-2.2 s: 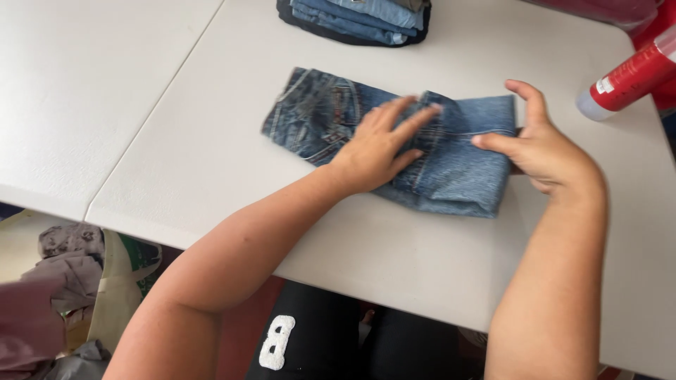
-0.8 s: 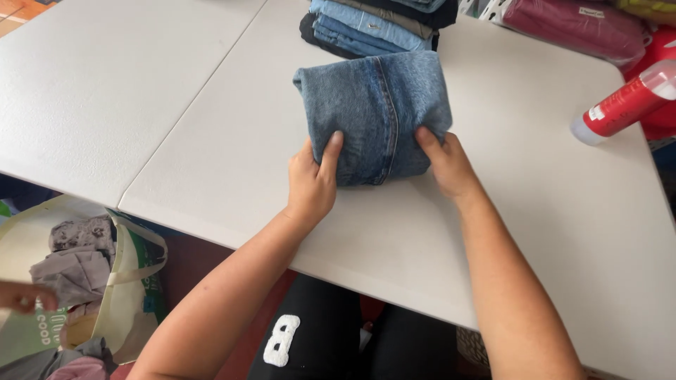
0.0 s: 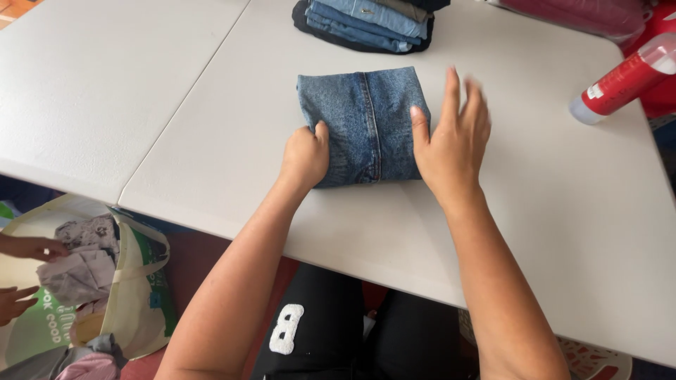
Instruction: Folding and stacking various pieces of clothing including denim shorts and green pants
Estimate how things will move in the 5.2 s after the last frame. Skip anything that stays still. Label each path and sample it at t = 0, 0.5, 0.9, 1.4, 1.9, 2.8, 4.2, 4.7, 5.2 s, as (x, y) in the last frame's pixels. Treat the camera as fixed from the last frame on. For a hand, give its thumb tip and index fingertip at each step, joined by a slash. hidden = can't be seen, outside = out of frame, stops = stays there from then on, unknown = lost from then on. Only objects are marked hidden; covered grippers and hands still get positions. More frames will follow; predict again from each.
blue denim shorts with orange stitching: (362, 127) (354, 125) (360, 126) (360, 126) (360, 126) (366, 121) outside outside hidden
left hand: (320, 123)/(319, 151) (320, 125)/(313, 143) (373, 108)/(360, 87) (369, 113)/(366, 84) (371, 110)/(364, 96) (344, 118)/(313, 118) outside (384, 21)/outside (509, 308)/(512, 303)
right hand: (417, 108)/(452, 70) (337, 133)/(340, 100) (377, 132)/(381, 78) (371, 81)/(364, 52) (370, 94)/(367, 90) (397, 112)/(403, 127) unknown

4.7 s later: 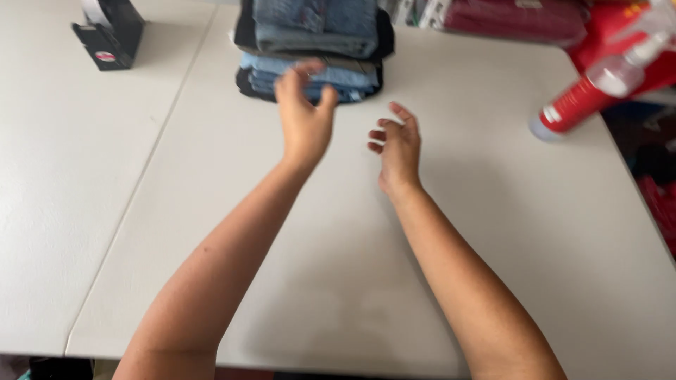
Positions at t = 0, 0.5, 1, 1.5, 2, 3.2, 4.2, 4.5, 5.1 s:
frayed denim shorts with black lacing: hidden hidden hidden outside outside outside outside (575, 362) (435, 271)
left hand: (327, 90)/(319, 69) outside outside outside outside outside outside (487, 302)/(493, 283) (339, 225)/(259, 181)
right hand: (389, 125)/(393, 107) (505, 379)/(505, 358) outside outside outside outside outside outside/(634, 320) (505, 203)/(522, 174)

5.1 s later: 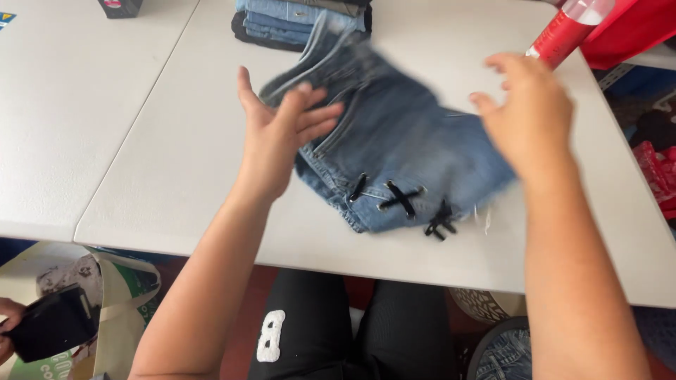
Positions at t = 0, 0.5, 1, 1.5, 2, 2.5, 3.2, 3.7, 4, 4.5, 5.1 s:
frayed denim shorts with black lacing: (391, 142) (386, 150) (377, 132) (377, 155) (372, 183) (367, 173) (357, 154) (348, 149) (352, 152) (351, 146) (355, 151)
left hand: (300, 86)/(240, 73) (314, 162)/(319, 134) unknown
right hand: (465, 104)/(479, 72) (400, 183)/(390, 167) (471, 33)/(464, 6) (381, 131)/(386, 104) (374, 132)/(378, 107) (395, 100)/(398, 78) (440, 143)/(450, 134) (457, 84)/(456, 61) (436, 119)/(468, 95) (425, 165)/(413, 141) (401, 110)/(404, 83)

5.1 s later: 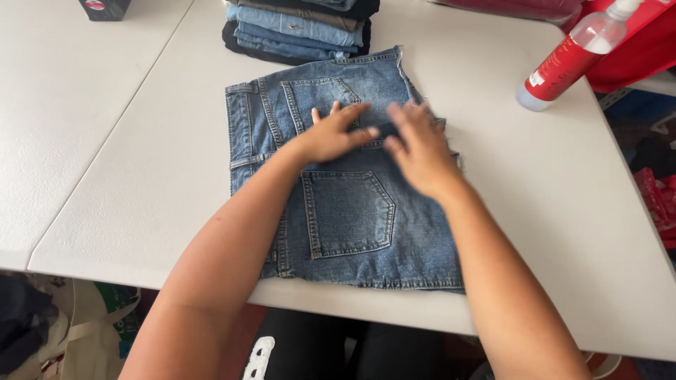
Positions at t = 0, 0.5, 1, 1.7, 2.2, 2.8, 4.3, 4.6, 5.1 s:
frayed denim shorts with black lacing: (343, 172) (365, 182) (369, 198) (373, 186) (373, 186) (378, 184) (392, 177) (389, 177) (395, 175)
left hand: (379, 133)/(368, 106) (355, 141)/(335, 104) (340, 127)/(337, 107) (348, 137)/(336, 105) (349, 133)/(338, 105) (350, 145)/(339, 121) (362, 152)/(362, 126) (359, 152)/(350, 117) (356, 149)/(347, 120)
right hand: (393, 133)/(398, 103) (401, 186)/(404, 154) (387, 146)/(402, 135) (391, 91)/(399, 74) (371, 142)/(384, 117) (420, 160)/(421, 134) (393, 160)/(405, 160) (359, 97)/(363, 73) (369, 76)/(363, 57)

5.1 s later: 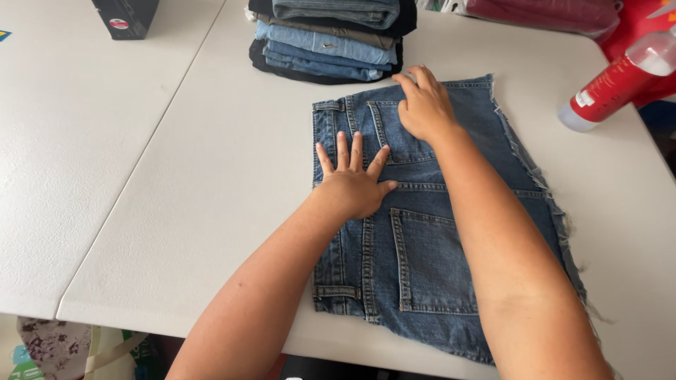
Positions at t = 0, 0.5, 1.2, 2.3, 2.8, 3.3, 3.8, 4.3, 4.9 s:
frayed denim shorts with black lacing: (433, 206) (423, 204) (450, 274) (437, 176) (441, 181) (437, 186) (399, 206) (390, 204) (389, 206)
left hand: (396, 183)/(384, 149) (386, 197)/(370, 148) (412, 204)/(402, 184) (361, 183)/(381, 172) (373, 208)/(389, 196) (443, 192)/(421, 157) (374, 172)/(378, 158) (418, 197)/(414, 156) (406, 205)/(414, 170)
right hand: (402, 100)/(395, 79) (424, 100)/(416, 85) (452, 337)/(434, 313) (472, 209)/(460, 184) (489, 225)/(480, 216) (486, 188)/(481, 164) (483, 195)/(477, 198) (456, 213)/(445, 189) (467, 222)/(443, 216)

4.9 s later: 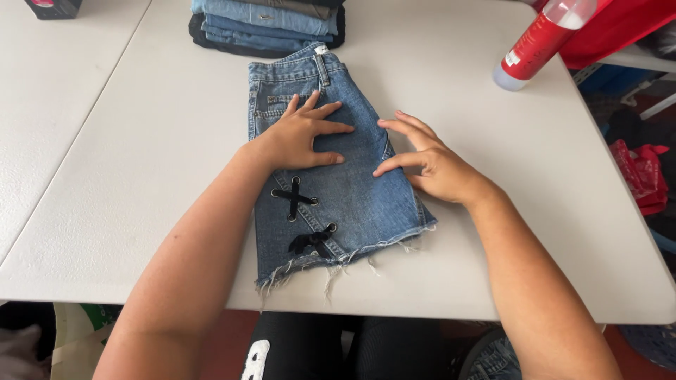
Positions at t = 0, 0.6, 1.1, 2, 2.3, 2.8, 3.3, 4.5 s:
frayed denim shorts with black lacing: (330, 169) (373, 118) (375, 123) (366, 128) (365, 126) (368, 125) (359, 127) (395, 153)
left hand: (343, 166)/(351, 132) (331, 112)/(356, 135) (351, 130)/(346, 116) (304, 102)/(291, 106) (303, 103)/(289, 101) (376, 127)/(371, 95) (356, 188)/(357, 122) (323, 90)/(313, 85)
right hand: (399, 177)/(375, 172) (436, 114)/(433, 127) (437, 109)/(455, 106) (440, 117)/(442, 121) (430, 116)/(441, 119) (420, 115)/(435, 76) (387, 158)/(383, 122) (493, 92)/(498, 90)

